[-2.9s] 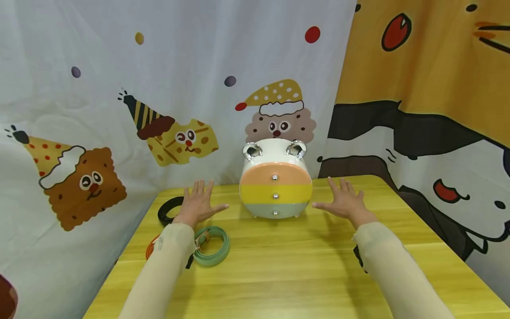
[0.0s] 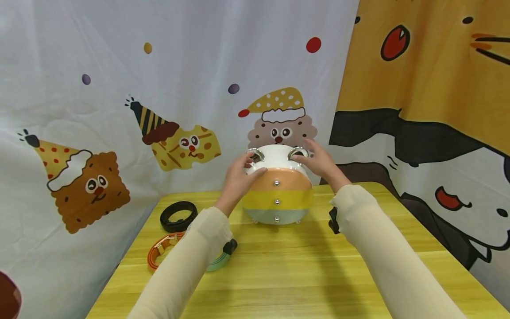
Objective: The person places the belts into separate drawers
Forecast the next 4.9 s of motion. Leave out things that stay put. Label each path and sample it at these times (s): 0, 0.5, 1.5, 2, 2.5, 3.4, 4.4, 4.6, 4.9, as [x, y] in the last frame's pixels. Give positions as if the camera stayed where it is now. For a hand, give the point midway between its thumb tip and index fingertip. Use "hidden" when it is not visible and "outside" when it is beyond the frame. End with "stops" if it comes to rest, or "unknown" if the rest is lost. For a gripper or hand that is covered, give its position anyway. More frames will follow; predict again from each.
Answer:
left hand: [262, 161] [270, 171] [277, 182] [279, 183] [280, 184] [281, 183] [281, 189] [282, 191] [282, 193]

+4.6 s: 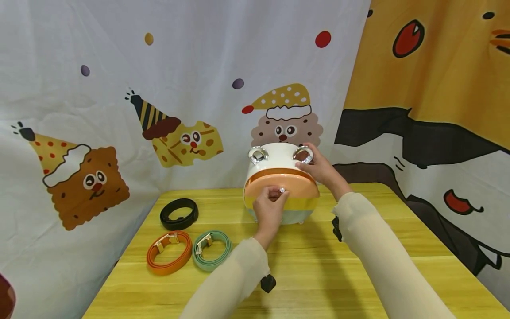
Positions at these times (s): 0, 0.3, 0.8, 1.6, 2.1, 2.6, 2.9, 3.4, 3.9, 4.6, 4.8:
left hand: [286, 191] [287, 194] [288, 199] [288, 202] [288, 203] [280, 204] [271, 203] [248, 203] [214, 204] [165, 217] [161, 222]

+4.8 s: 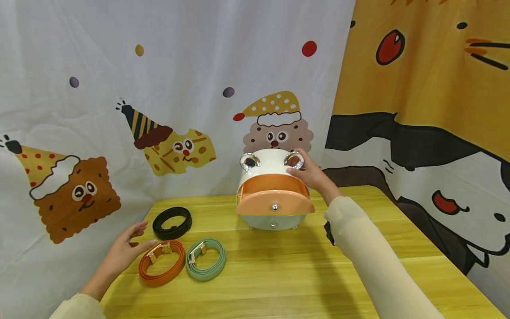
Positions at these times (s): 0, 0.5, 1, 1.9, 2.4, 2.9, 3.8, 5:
coiled orange belt: [162, 262] [162, 262] [162, 262] [162, 262] [162, 263] [163, 262] [160, 242] [186, 202]
left hand: [152, 231] [148, 248] [146, 261] [150, 272] [151, 277] [152, 278] [148, 258] [173, 214]

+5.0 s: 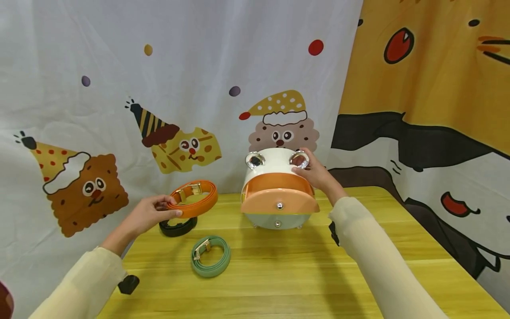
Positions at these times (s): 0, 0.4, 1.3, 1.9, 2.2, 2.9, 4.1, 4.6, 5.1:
coiled orange belt: [192, 198] [204, 189] [251, 176] [268, 179] [272, 182] [277, 183] stops
left hand: [179, 211] [191, 200] [235, 184] [252, 184] [256, 185] [265, 184] [264, 189] [264, 186] [267, 184]

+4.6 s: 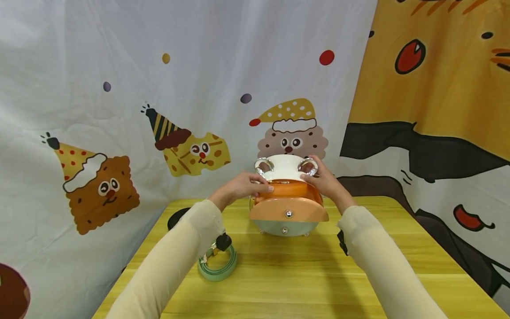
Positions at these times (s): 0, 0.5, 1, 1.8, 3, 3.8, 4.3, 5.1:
left hand: [273, 191] [276, 189] [279, 193] [269, 178] [273, 189] [282, 207] [287, 214] [291, 213]

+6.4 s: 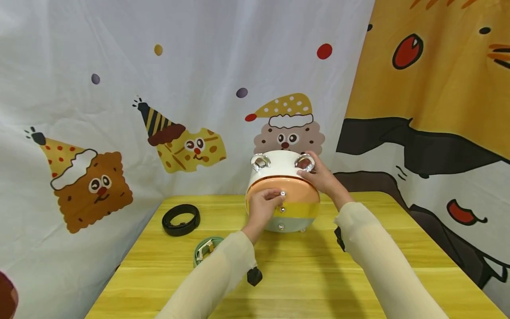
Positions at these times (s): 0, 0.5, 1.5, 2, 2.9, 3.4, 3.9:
left hand: [286, 195] [285, 191] [285, 192] [278, 198] [282, 208] stops

